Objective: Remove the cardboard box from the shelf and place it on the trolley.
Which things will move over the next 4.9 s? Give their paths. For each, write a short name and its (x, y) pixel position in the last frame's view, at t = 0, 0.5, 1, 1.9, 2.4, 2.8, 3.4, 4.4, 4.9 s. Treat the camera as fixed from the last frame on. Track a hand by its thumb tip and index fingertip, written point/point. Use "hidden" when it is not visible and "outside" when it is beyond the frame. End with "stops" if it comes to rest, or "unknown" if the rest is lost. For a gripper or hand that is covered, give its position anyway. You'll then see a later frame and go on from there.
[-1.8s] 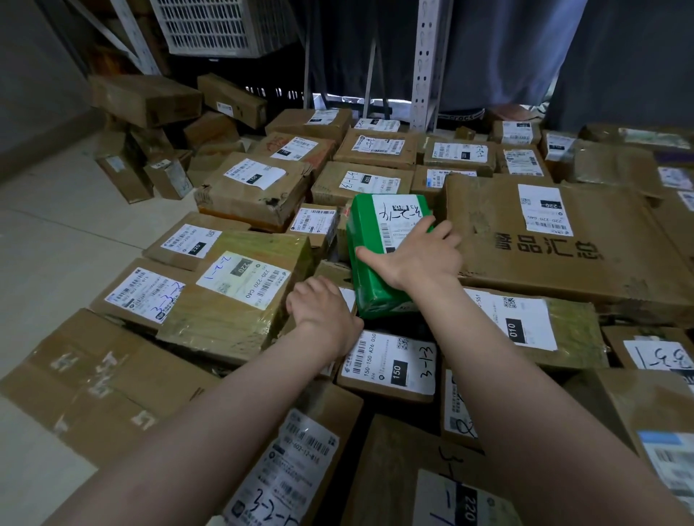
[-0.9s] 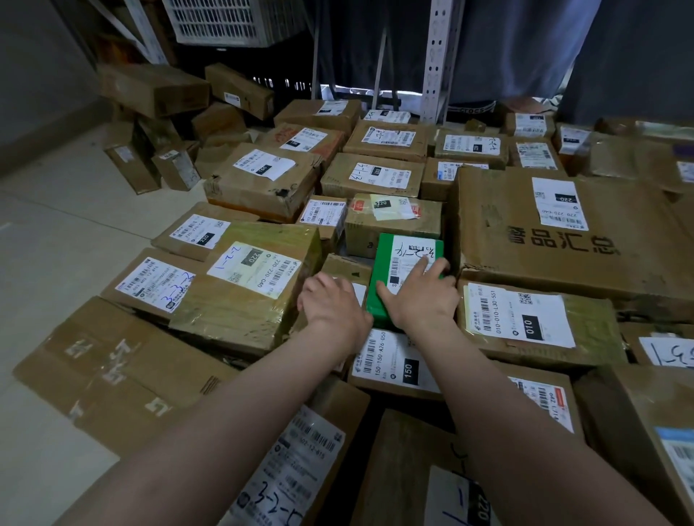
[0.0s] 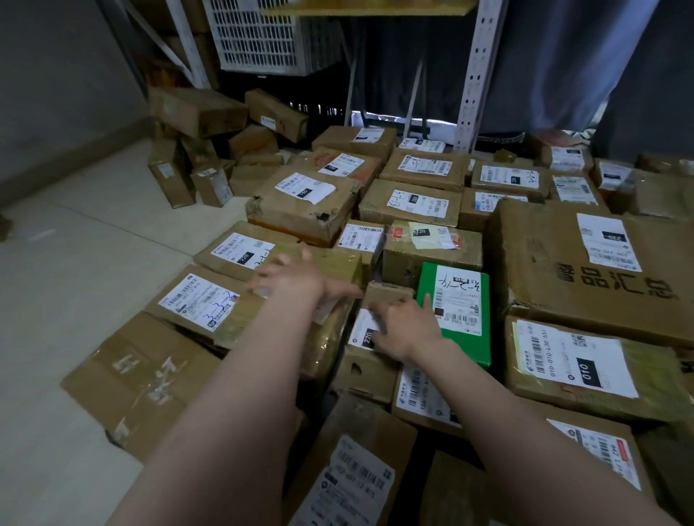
cardboard box with purple characters: (356, 141) (356, 141) (356, 141) (356, 141) (356, 141) (356, 141) (356, 141) (367, 128) (361, 124)
left hand: (359, 289)/(300, 242) (341, 303)/(293, 248) (133, 64)/(98, 59) outside outside outside (318, 29)/(343, 23) (375, 155)/(404, 125) (384, 153)/(411, 128)
right hand: (370, 331)/(372, 308) (370, 296)/(376, 275) outside/(334, 14) outside outside outside (366, 46)/(382, 55) (421, 159)/(429, 157) (425, 159)/(430, 158)

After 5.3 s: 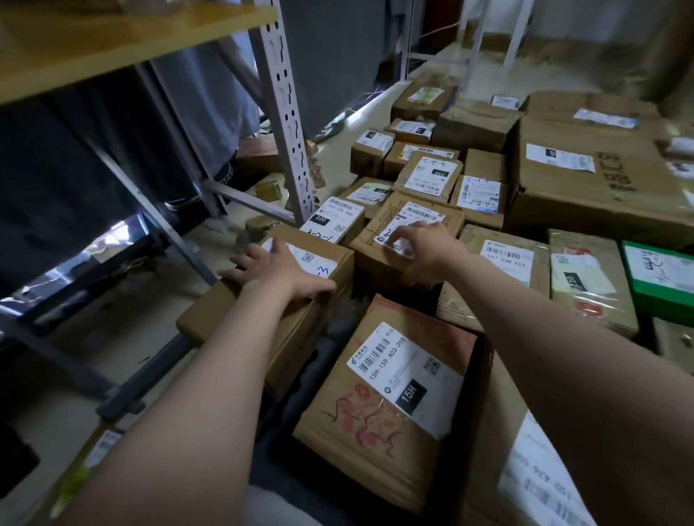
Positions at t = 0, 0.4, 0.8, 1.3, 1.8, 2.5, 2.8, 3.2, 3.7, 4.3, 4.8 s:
cardboard box with purple characters: (269, 304) (266, 310) (266, 310) (266, 310) (266, 310) (245, 297) (251, 299) (262, 298) (269, 294) (262, 305) (262, 305)
cardboard box with red drawing: (388, 399) (388, 399) (405, 403) (367, 368) (355, 344) (345, 341) (345, 341) (345, 341) (345, 341) (369, 347) (392, 359)
left hand: (335, 286)/(275, 234) (382, 277)/(349, 244) (465, 381)/(389, 279) (434, 367)/(362, 265) (419, 338)/(340, 257) (317, 288)/(261, 244) (302, 301)/(247, 247) (324, 269)/(253, 253) (348, 266)/(281, 247) (427, 339)/(370, 262) (457, 357)/(377, 268)
right hand: (403, 277)/(390, 239) (391, 262)/(401, 243) (409, 258)/(415, 257) (413, 260)/(415, 261) (422, 268)/(416, 263) (412, 270)/(406, 268) (432, 258)/(434, 254) (447, 268)/(534, 252) (455, 260)/(542, 243) (445, 248)/(500, 225) (445, 237)/(476, 234)

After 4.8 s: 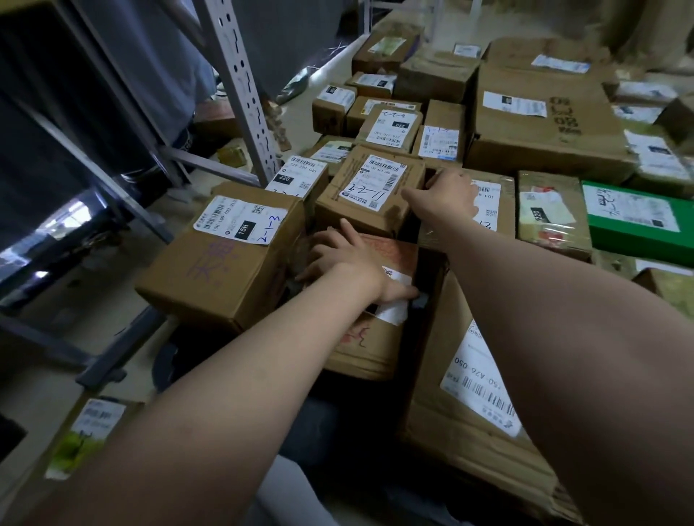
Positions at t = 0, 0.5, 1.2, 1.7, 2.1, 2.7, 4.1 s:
cardboard box with purple characters: (224, 255) (224, 255) (215, 259) (237, 259) (231, 71) stops
cardboard box with red drawing: (358, 304) (335, 304) (362, 285) stops
left hand: (415, 294)/(338, 219) (357, 352)/(400, 240) (260, 257)/(213, 186) (293, 259)/(231, 206) outside unknown
right hand: (403, 186)/(433, 182) (407, 186)/(425, 193) (368, 175)/(374, 180) (327, 186)/(332, 191) outside unknown

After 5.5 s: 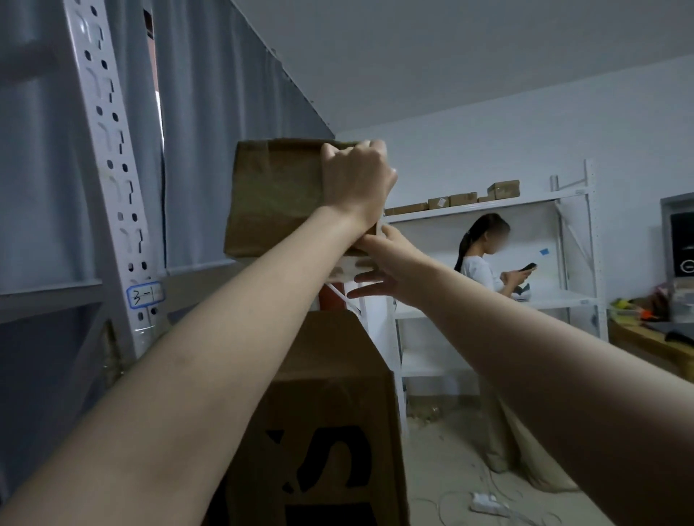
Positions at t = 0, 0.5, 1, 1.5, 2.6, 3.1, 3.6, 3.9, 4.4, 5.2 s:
large taped cardboard box labelled 220: (304, 201) (506, 401) outside hidden hidden hidden hidden hidden hidden hidden
left hand: (380, 155)/(375, 162) (574, 322)/(561, 333) outside outside unknown
right hand: (337, 243)/(361, 235) (541, 397)/(558, 379) outside outside unknown

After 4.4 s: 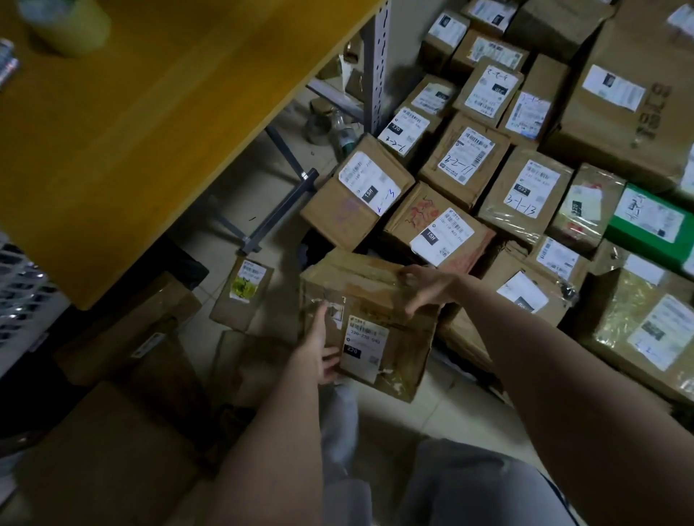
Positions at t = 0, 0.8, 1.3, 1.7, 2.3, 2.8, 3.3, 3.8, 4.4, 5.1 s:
cardboard box with purple characters: (357, 193) (357, 193) (359, 194) (353, 187) (337, 191) (335, 190) (351, 184) (372, 186) (378, 184) (372, 179)
large taped cardboard box labelled 220: (369, 323) (377, 314) (380, 310) (380, 310) (380, 310) (380, 310) (380, 310) (380, 310) (388, 319) (386, 332)
small cardboard box covered by a white label: (403, 132) (403, 132) (403, 132) (403, 132) (374, 130) (378, 135) (406, 124) stops
left hand: (330, 300)/(336, 339) (354, 293)/(306, 276) (363, 206)/(332, 171) (354, 189)/(328, 153) (325, 171)/(324, 177) (326, 167)/(321, 176) (342, 162)/(347, 169) (362, 154)/(359, 158) (364, 170)/(362, 157) (330, 181)/(304, 166)
right hand: (400, 317)/(398, 272) (389, 259)/(396, 245) (367, 205)/(382, 189) (398, 149)/(406, 141) (374, 140)/(361, 111) (386, 141)/(386, 105) (421, 130)/(423, 113) (413, 141)/(413, 128) (362, 287)/(360, 267) (333, 294)/(351, 269)

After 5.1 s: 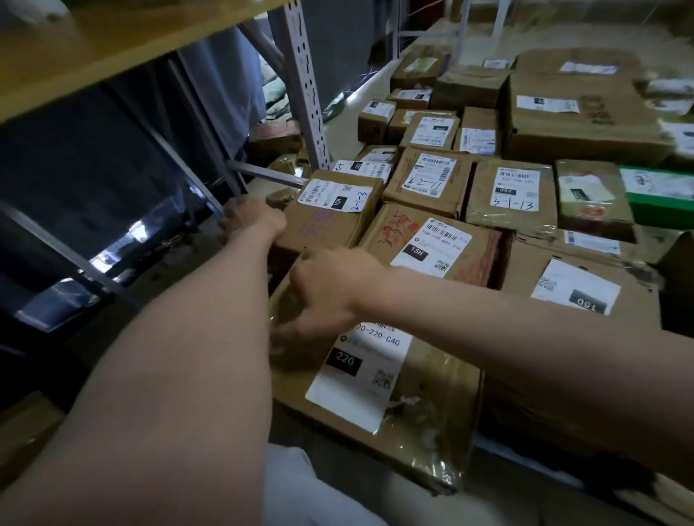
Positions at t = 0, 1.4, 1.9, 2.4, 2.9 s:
large taped cardboard box labelled 220: (374, 374) (427, 281) (427, 281) (427, 281) hidden
left hand: (270, 211)/(238, 203) (521, 199)/(493, 200) (544, 236)/(519, 219) (621, 238)/(594, 225) (635, 204)/(603, 202)
right hand: (273, 334)/(304, 298) (554, 240)/(607, 253) (631, 236)/(674, 234) (687, 284)/outside outside

